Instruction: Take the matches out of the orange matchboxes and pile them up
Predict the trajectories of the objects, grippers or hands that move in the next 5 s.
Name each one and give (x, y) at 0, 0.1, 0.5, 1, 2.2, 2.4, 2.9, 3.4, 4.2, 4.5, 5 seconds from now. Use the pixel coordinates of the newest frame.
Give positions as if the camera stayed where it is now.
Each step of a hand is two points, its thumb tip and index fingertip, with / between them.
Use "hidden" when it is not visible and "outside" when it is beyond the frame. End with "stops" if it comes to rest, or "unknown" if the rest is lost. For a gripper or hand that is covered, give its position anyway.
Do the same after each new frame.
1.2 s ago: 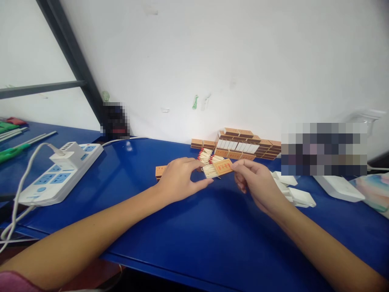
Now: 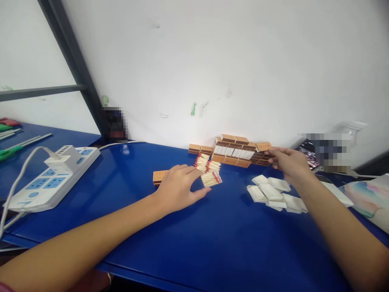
orange matchbox sleeve: (263, 147) (265, 146) (262, 150) (276, 145) (264, 146) (263, 145) (267, 150) (263, 151) (266, 148) (266, 148) (259, 146)
right hand: (267, 151)/(270, 152) (268, 151)/(269, 151) (267, 152)/(268, 150) (279, 144)/(283, 148) (264, 151)/(271, 148) (266, 149)/(271, 145) (263, 151)/(272, 152) (262, 155)/(264, 151) (262, 148)/(269, 141) (262, 148)/(261, 148) (266, 150)/(266, 144)

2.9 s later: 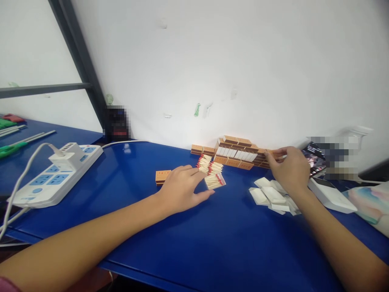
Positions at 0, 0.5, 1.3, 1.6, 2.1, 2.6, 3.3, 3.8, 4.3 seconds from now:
orange matchbox sleeve: (270, 152) (266, 153) (270, 150) (270, 150) (263, 148) stops
white matchbox tray: (215, 181) (216, 182) (216, 182) (216, 182) (215, 181) (213, 181) (214, 188) (218, 206) (219, 202)
left hand: (214, 191)/(206, 180) (214, 191)/(206, 181) (214, 192)/(206, 180) (214, 191)/(206, 180) (214, 191)/(206, 179) (211, 191)/(205, 180) (219, 203)/(205, 190) (223, 222)/(218, 192) (220, 214)/(216, 194)
right hand: (267, 153)/(276, 154) (266, 158)/(267, 154) (266, 151)/(273, 143) (266, 150)/(265, 150) (270, 153)/(270, 147) (227, 170)/(230, 175) (213, 181)/(216, 195) (210, 199)/(215, 213) (211, 197)/(216, 205)

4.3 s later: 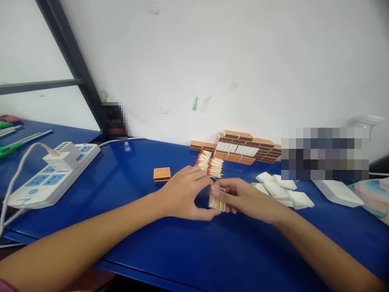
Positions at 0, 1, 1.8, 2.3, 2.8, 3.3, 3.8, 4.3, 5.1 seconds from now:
white matchbox tray: (218, 199) (210, 194) (212, 179) (211, 178) (208, 182) (212, 178) (208, 178) (211, 173) (223, 164)
left hand: (219, 211)/(215, 191) (217, 205)/(209, 187) (211, 192)/(211, 170) (209, 191)/(210, 168) (210, 194)/(210, 170) (211, 194)/(211, 172) (209, 191)/(210, 166) (209, 185)/(210, 163) (211, 184)/(208, 162)
right hand: (209, 194)/(215, 202) (209, 189)/(214, 195) (213, 179)/(217, 182) (214, 178)/(216, 181) (212, 182)/(214, 185) (214, 181)/(217, 184) (214, 183)/(216, 183) (220, 179)/(219, 179) (229, 171)/(231, 170)

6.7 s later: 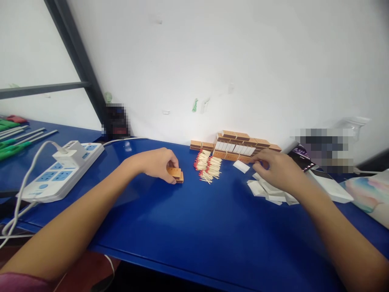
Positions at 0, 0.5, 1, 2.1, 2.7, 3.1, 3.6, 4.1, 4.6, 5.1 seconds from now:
orange matchbox sleeve: (174, 173) (198, 175) (208, 168) (252, 145) (277, 144) (276, 144) (272, 143) stops
white matchbox tray: hidden hidden hidden (204, 164) (208, 170) (208, 171) (209, 177) (212, 171) (212, 166) (212, 167)
left hand: (175, 183)/(175, 177) (204, 186)/(204, 175) (208, 176)/(204, 164) (207, 173)/(202, 161) (208, 180)/(205, 166) (209, 182)/(205, 168) (210, 187)/(212, 170) (208, 185)/(213, 159) (208, 179)/(212, 157) (207, 178)/(212, 159)
right hand: (256, 164)/(250, 165) (215, 174)/(213, 173) (232, 159)/(237, 157) (259, 146)/(264, 154) (284, 147)/(283, 149) (283, 147)/(283, 149) (217, 173)/(220, 182) (215, 167)/(218, 176) (214, 169)/(216, 171) (217, 171)/(217, 169)

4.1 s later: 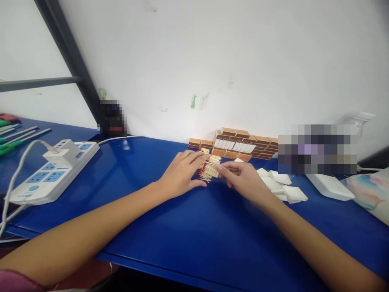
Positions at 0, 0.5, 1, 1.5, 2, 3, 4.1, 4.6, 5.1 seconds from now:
white matchbox tray: (211, 170) (212, 165) (211, 165) (211, 165) (210, 167) (247, 159) (250, 160) stops
orange matchbox sleeve: hidden hidden hidden hidden hidden (178, 185) (220, 184) (222, 178) (214, 170)
left hand: (207, 184)/(212, 157) (207, 178)/(211, 155) (206, 177)/(211, 157) (207, 180)/(213, 157) (207, 182)/(210, 158) (191, 178)/(178, 170) (215, 200)/(211, 172) (215, 185)/(213, 163) (213, 178)/(210, 164)
right hand: (215, 166)/(217, 174) (214, 167)/(215, 169) (216, 170)/(216, 167) (218, 170)/(215, 167) (218, 173)/(214, 168) (255, 155)/(258, 161) (216, 171)/(208, 176) (217, 168)/(213, 169) (226, 161)/(228, 163)

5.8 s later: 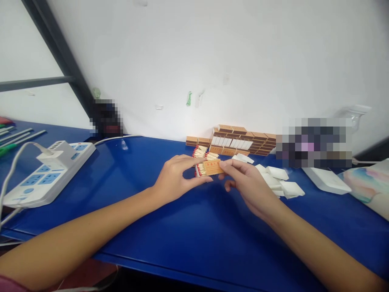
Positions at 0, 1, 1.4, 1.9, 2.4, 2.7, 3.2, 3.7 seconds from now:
orange matchbox sleeve: (213, 167) (261, 131) stops
white matchbox tray: (200, 170) (206, 172) (206, 171) (204, 170) (208, 157) (208, 157) (208, 158) (206, 160)
left hand: (211, 182)/(207, 161) (211, 185)/(206, 160) (211, 185)/(204, 163) (205, 180)/(204, 159) (205, 180)/(210, 155) (204, 179)/(208, 154) stops
right hand: (219, 163)/(220, 173) (268, 129)/(270, 135) (247, 137)/(249, 141) (207, 164)/(210, 172) (210, 159)/(211, 162) (213, 160)/(213, 161) (214, 161)/(212, 160) (213, 165)/(210, 161)

